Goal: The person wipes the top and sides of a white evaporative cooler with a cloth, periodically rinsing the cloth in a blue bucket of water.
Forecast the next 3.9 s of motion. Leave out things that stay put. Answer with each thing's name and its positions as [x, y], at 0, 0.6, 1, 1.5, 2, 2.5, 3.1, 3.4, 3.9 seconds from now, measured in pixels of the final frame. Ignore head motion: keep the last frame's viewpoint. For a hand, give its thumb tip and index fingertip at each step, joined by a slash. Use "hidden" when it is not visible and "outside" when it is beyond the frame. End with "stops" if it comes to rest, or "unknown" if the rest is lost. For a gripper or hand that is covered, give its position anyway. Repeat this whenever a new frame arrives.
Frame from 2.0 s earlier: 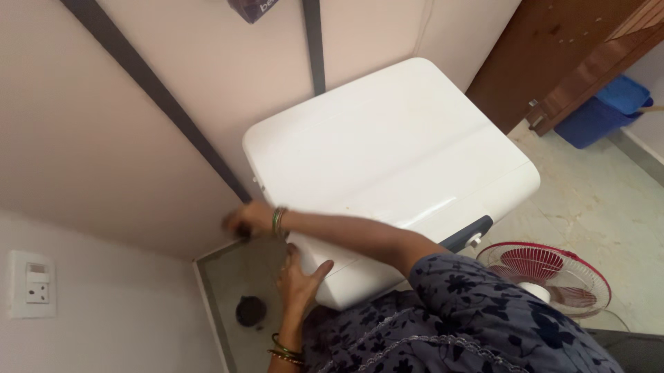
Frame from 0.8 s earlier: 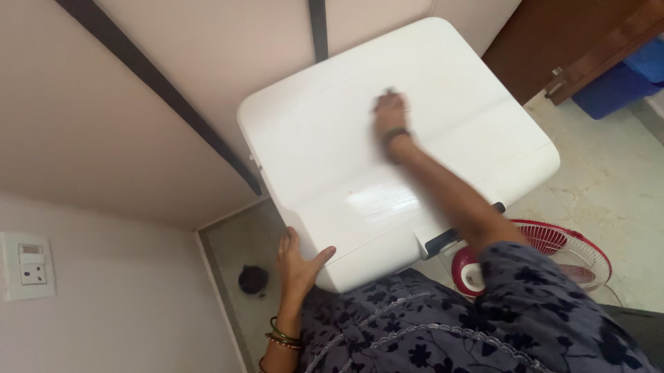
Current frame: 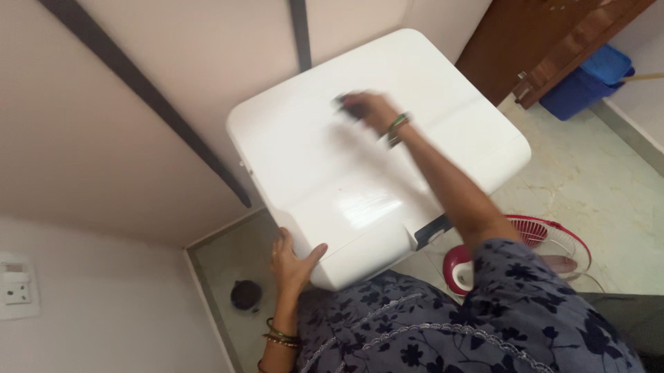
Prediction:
dark bunched cloth: [352, 107] [337, 151] [240, 219] [420, 91] [438, 84] [435, 78] [260, 186] [235, 211] [403, 73]
left hand: [326, 248]/[281, 228] [319, 247]/[273, 230] [329, 240]/[295, 216] [327, 238]/[283, 222] [323, 237]/[279, 220] [323, 237]/[279, 221] [324, 240]/[279, 224] [326, 241]/[291, 213] [330, 230]/[292, 199]
right hand: [363, 116]/[345, 103] [334, 170]/[337, 164] [252, 216]/[237, 205] [422, 79]/[422, 77] [440, 75]/[446, 71] [443, 89]/[441, 74] [274, 201]/[259, 193] [246, 215]/[230, 206] [417, 73]/[403, 65]

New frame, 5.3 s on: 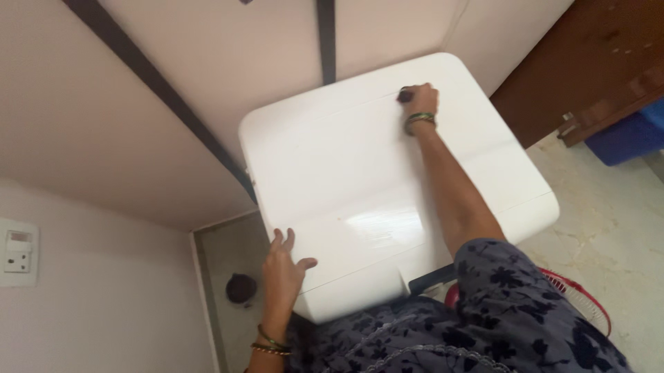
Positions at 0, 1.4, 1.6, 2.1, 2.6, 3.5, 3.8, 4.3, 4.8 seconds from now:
dark bunched cloth: [407, 95] [300, 129] [280, 178] [439, 98] [229, 189] [353, 257] [308, 237] [421, 210] [324, 252]
left hand: [315, 263]/[287, 231] [318, 262]/[288, 234] [317, 262]/[288, 234] [320, 262]/[291, 234] [316, 267]/[290, 238] [310, 283]/[283, 250] [259, 265]/[247, 243] [168, 327]/[152, 312] [160, 323]/[145, 307]
right hand: [410, 101]/[404, 101] [301, 131]/[295, 134] [282, 182]/[276, 184] [431, 100]/[421, 101] [239, 198]/[234, 194] [353, 264]/[345, 258] [308, 247]/[303, 239] [421, 212]/[415, 214] [318, 253]/[312, 244]

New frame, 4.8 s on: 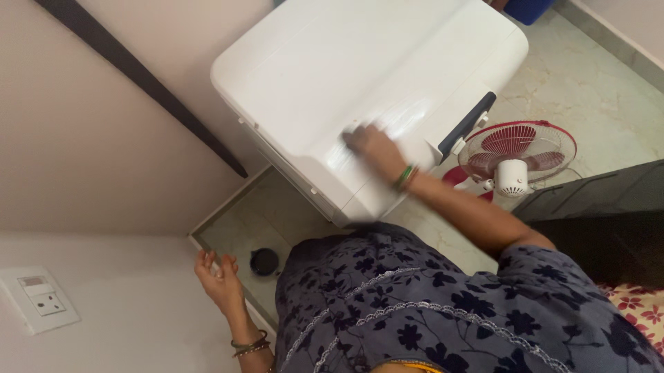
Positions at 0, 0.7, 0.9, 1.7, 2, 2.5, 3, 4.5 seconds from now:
dark bunched cloth: [354, 139] [353, 197] [373, 202] [373, 125] [471, 50] [474, 43] [471, 37] [472, 34]
left hand: [225, 256]/[203, 251] [264, 221]/[245, 209] [260, 238]/[241, 227] [290, 209]/[279, 197] [330, 176]/[327, 163] [357, 122]/[358, 106] [350, 123]/[352, 106] [345, 109]/[340, 106]
right hand: [349, 142]/[341, 136] [358, 214]/[349, 209] [381, 201]/[365, 202] [373, 136]/[366, 124] [479, 60]/[468, 48] [477, 59]/[473, 40] [474, 54]/[468, 33] [475, 51]/[470, 30]

